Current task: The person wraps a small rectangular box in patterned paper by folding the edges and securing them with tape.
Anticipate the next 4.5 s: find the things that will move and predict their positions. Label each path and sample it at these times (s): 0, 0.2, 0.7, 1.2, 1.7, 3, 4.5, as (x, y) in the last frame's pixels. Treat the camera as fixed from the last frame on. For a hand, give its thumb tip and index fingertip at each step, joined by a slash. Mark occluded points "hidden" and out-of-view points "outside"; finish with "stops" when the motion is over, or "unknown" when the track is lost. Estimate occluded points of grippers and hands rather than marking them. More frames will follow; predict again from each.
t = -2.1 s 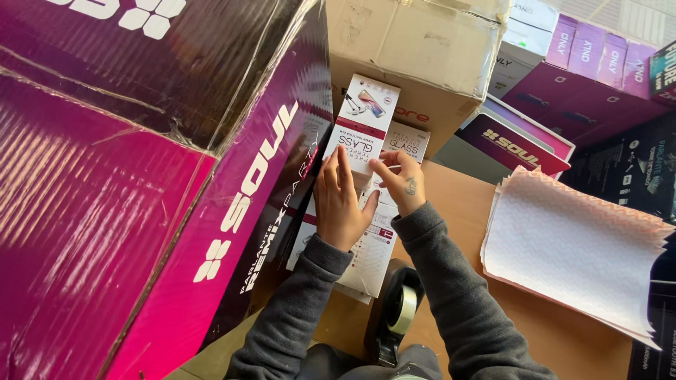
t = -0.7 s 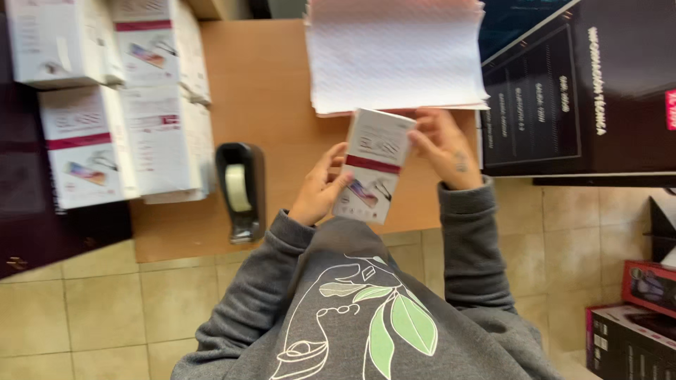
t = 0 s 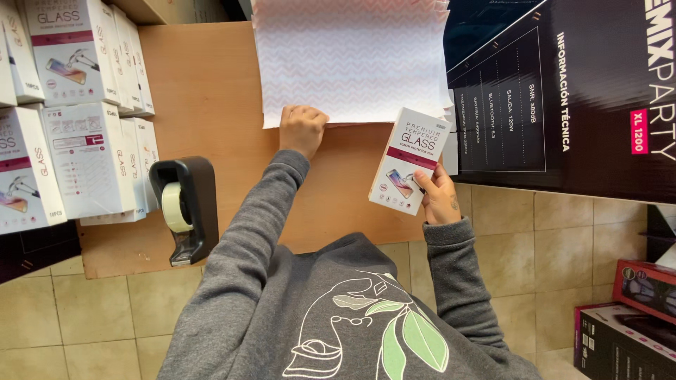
white tempered glass box: (410, 160) (411, 154) (465, 158) (330, 210) (324, 197) stops
orange chevron wrapping paper sheet: (352, 61) (346, 59) (317, 178) (311, 200) (314, 183) stops
stack of wrapping paper sheets: (354, 63) (354, 63) (354, 63) (354, 63) (355, 88) (356, 46) (355, 87)
left hand: (324, 121)/(324, 120) (325, 129)/(309, 121) (323, 230)/(322, 230) (310, 261)/(301, 247) (300, 255)/(303, 240) (304, 244)/(301, 222) (186, 229)/(232, 139)
right hand: (413, 168)/(419, 153) (415, 163)/(422, 149) (469, 186)/(489, 168) (335, 213)/(340, 205) (428, 141)/(411, 91) (397, 105)/(395, 79) (442, 180)/(385, 129)

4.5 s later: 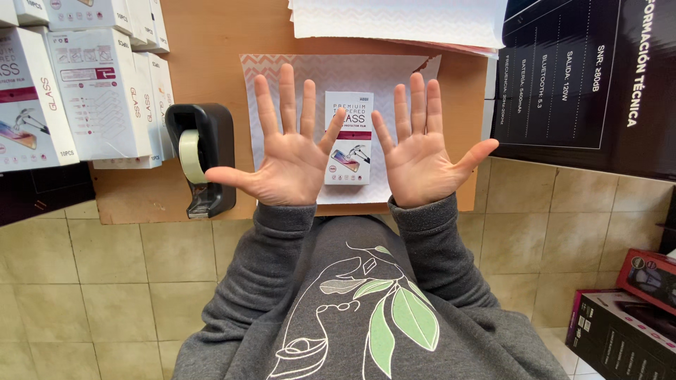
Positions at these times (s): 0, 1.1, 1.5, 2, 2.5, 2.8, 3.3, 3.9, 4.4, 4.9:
white tempered glass box: (349, 139) (341, 142) (337, 164) (337, 154) (339, 145) (343, 145) (353, 143) stops
orange chevron wrapping paper sheet: (340, 127) (343, 137) (338, 151) (339, 154) (339, 154) (339, 154) (348, 161) (352, 160) stops
left hand: (210, 176)/(260, 79) (357, 181)/(356, 142) (341, 194)/(342, 155) (328, 239)/(342, 194) (344, 220)/(362, 203) (349, 221)/(358, 209) (339, 218)/(336, 216) (329, 200)/(307, 197) (318, 206)/(300, 198) (303, 198)/(280, 193)
right hand: (494, 144)/(433, 81) (368, 183)/(385, 155) (375, 181)/(380, 140) (355, 202)/(362, 164) (360, 174)/(349, 124) (351, 179)/(354, 122) (361, 221)/(363, 215) (370, 206)/(383, 205) (372, 208)/(386, 209) (377, 205)/(393, 204)

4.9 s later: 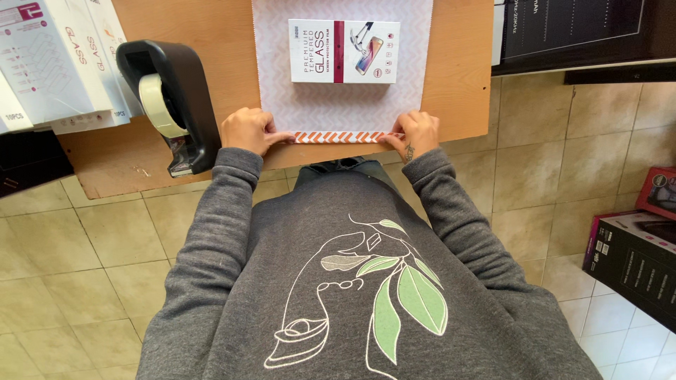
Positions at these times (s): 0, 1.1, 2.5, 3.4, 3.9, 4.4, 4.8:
white tempered glass box: (343, 52) (343, 52) (343, 52) (332, 43) (337, 64) (338, 67) (331, 56)
orange chevron wrapping paper sheet: (342, 59) (343, 73) (338, 70) (336, 54) (345, 63) (345, 71) (340, 65)
left hand: (294, 137)/(267, 133) (295, 138)/(264, 134) (330, 164)/(314, 129) (356, 149)/(362, 126) (323, 147)/(325, 148) (305, 120)/(278, 98) (263, 95)/(253, 56)
right hand: (379, 136)/(397, 132) (332, 175)/(344, 140) (353, 165)/(362, 131) (357, 80)/(349, 40) (357, 104)/(360, 72) (342, 115)/(354, 79) (337, 109)/(346, 75)

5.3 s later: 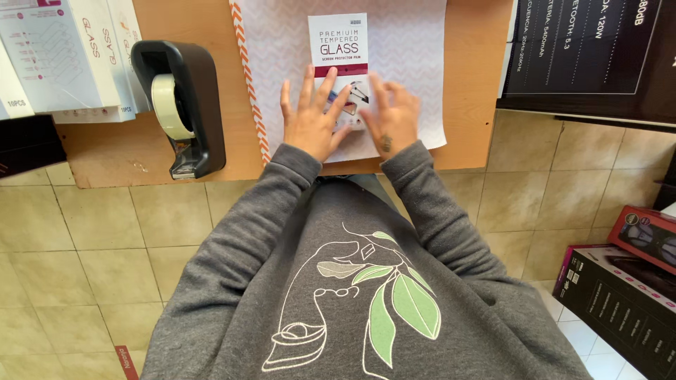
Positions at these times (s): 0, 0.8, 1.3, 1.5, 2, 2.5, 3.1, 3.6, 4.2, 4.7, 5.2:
white tempered glass box: (339, 72) (360, 78) (397, 75) stops
orange chevron wrapping paper sheet: (343, 76) (330, 90) (347, 88) (353, 84) (355, 74) (358, 76) (363, 78) (362, 78) (357, 83) (346, 83) (346, 81)
left hand: (352, 126)/(349, 86) (321, 99)/(328, 97) (330, 177)/(345, 157) (315, 159)/(317, 154) (313, 127)/(308, 123) (321, 98)/(316, 100) (358, 140)/(358, 127) (358, 154)/(361, 133) (357, 164)/(360, 133) (354, 171)/(350, 133) (342, 174)/(331, 133)
right hand: (359, 107)/(373, 73) (433, 98)/(460, 63) (431, 135)/(433, 123) (441, 139)/(425, 121) (390, 178)/(403, 145) (408, 139)/(417, 123) (408, 137)/(416, 139) (342, 170)/(350, 141) (330, 179)/(348, 138) (332, 182)/(347, 137) (352, 186)/(356, 144)

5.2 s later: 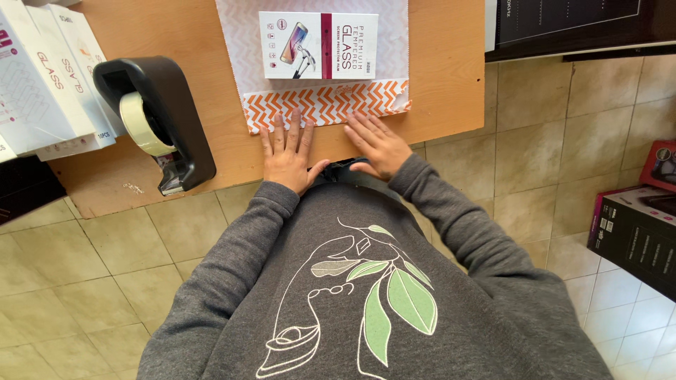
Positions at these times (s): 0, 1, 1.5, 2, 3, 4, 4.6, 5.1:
white tempered glass box: (319, 45) (319, 45) (319, 45) (319, 45) (319, 45) (348, 82) (337, 79) (345, 76)
orange chevron wrapping paper sheet: (317, 61) (305, 56) (305, 56) (306, 56) (322, 78) (315, 73) (314, 73) (322, 75)
left hand: (332, 159)/(313, 118) (329, 157)/(291, 121) (327, 156)/(293, 121) (324, 158)/(291, 121) (352, 174)/(353, 171) (356, 140)/(353, 93) (333, 145)/(336, 91) (346, 141)/(347, 94)
right hand: (344, 169)/(340, 126) (311, 175)/(305, 126) (367, 155)/(353, 111) (403, 133)/(388, 97) (389, 136)/(382, 144) (359, 122)/(364, 115) (342, 125)/(347, 108) (371, 138)/(367, 114)

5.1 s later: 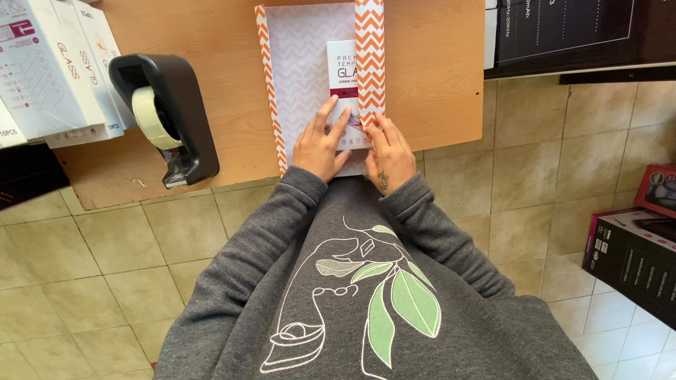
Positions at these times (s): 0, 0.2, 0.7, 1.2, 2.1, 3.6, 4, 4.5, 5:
white tempered glass box: (346, 93) (346, 89) (346, 83) (344, 82) (342, 79) (334, 88) (334, 93) (337, 96) (337, 87)
left hand: (346, 152)/(349, 109) (353, 151)/(352, 105) (290, 114)/(268, 101) (294, 109)/(281, 112) (278, 110)/(254, 94) (320, 136)/(339, 72) (330, 127)/(334, 80) (329, 106)/(336, 87) (332, 132)/(336, 84)
right hand: (369, 151)/(366, 128) (362, 149)/(367, 125) (343, 148)/(364, 121) (358, 144)/(362, 118) (331, 128)/(350, 81) (353, 110)/(338, 82) (390, 113)/(394, 111) (331, 146)/(335, 112) (356, 129)/(346, 100)

